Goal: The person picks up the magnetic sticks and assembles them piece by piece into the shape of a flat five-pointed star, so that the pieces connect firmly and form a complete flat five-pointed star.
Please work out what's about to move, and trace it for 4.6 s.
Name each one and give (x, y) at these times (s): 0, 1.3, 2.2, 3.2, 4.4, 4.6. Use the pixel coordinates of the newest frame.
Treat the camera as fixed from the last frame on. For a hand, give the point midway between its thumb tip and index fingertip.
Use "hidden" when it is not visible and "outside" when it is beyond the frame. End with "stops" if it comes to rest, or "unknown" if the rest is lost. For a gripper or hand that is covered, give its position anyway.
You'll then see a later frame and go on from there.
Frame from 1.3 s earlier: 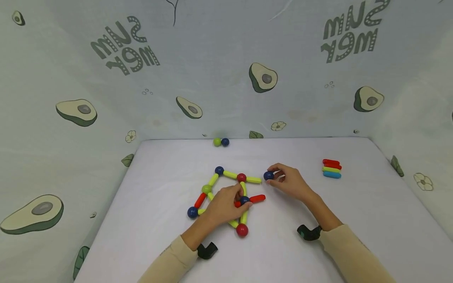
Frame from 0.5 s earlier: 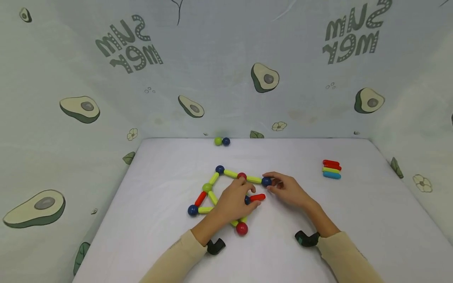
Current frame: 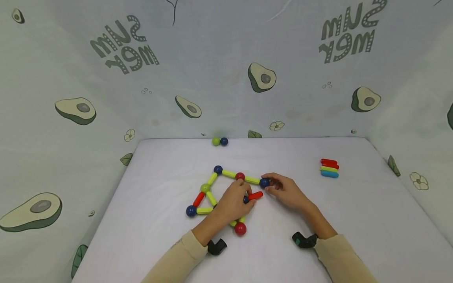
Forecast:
dark blue magnetic ball: (265, 183) (264, 187) (252, 224) (248, 227) stops
light blue magnetic stick: (329, 174) (329, 174) (331, 176) (297, 185) (262, 197) (261, 198)
left hand: (262, 201) (252, 193) (250, 202) stops
right hand: (273, 185) (300, 179) (342, 180) (307, 188) (271, 199) (282, 189)

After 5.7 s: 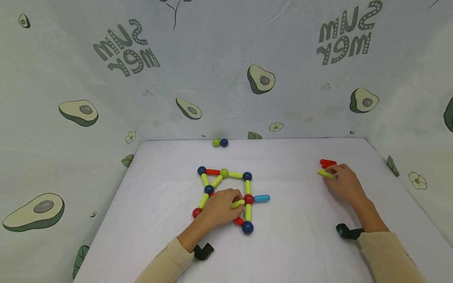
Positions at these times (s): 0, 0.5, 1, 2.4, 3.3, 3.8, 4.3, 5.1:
yellow-green magnetic stick: (326, 174) (295, 175) (266, 178) (256, 180) stops
dark blue magnetic ball: (224, 143) (224, 143) (224, 143) (224, 143) (222, 151) (233, 152) (259, 164) (268, 181)
right hand: (336, 176) (302, 176) (273, 179) (241, 150) (232, 148) (240, 153) (267, 166) (276, 182)

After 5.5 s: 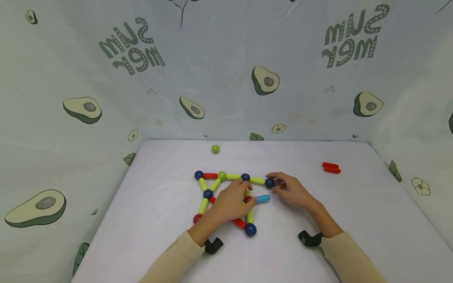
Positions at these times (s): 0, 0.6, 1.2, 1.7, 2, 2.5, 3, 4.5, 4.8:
dark blue magnetic ball: (250, 230) (250, 230) (250, 230) (248, 231) (235, 232) (209, 226) hidden hidden hidden
light blue magnetic stick: (263, 199) (261, 195) (260, 195) (262, 196) (260, 203) (246, 221) (244, 225) stops
yellow-green magnetic stick: (258, 181) (258, 181) (258, 181) (259, 184) (262, 191) (258, 214) (256, 218) stops
dark blue magnetic ball: (270, 183) (270, 185) (269, 189) (270, 190) (272, 201) (259, 229) (255, 233) stops
red magnetic stick: (332, 171) (332, 171) (332, 171) (332, 171) (332, 170) (333, 172) (312, 180) (268, 200) (268, 200)
left hand: (263, 197) (269, 199) (269, 198) (260, 196) (259, 202) (254, 210) stops
right hand: (279, 184) (278, 186) (277, 191) (312, 175) (341, 170) (345, 175) (324, 184) (321, 170) (341, 161)

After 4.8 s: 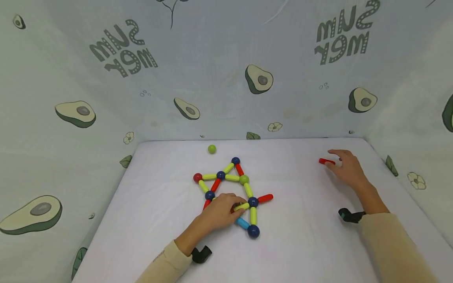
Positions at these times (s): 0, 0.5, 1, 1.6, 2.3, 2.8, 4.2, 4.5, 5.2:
red magnetic stick: (326, 161) (310, 165) (277, 172) (257, 179) stops
green magnetic ball: (212, 149) (212, 149) (212, 149) (212, 149) (212, 149) (212, 149) (253, 163) (267, 172) (268, 180)
right hand: (337, 158) (319, 166) (287, 174) (265, 181) (248, 156) (223, 148) (261, 165) (275, 174) (277, 181)

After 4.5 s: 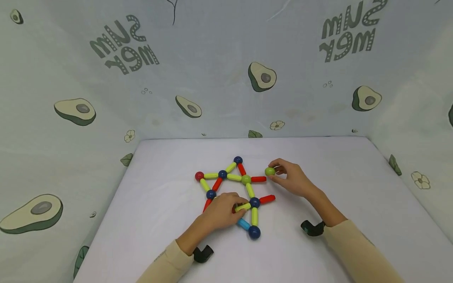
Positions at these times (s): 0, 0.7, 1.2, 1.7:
green magnetic ball: (270, 171) (271, 179) (271, 181) (271, 183)
left hand: (256, 209) (258, 205) (276, 203) (271, 202)
right hand: (278, 173) (280, 180) (281, 181) (281, 183)

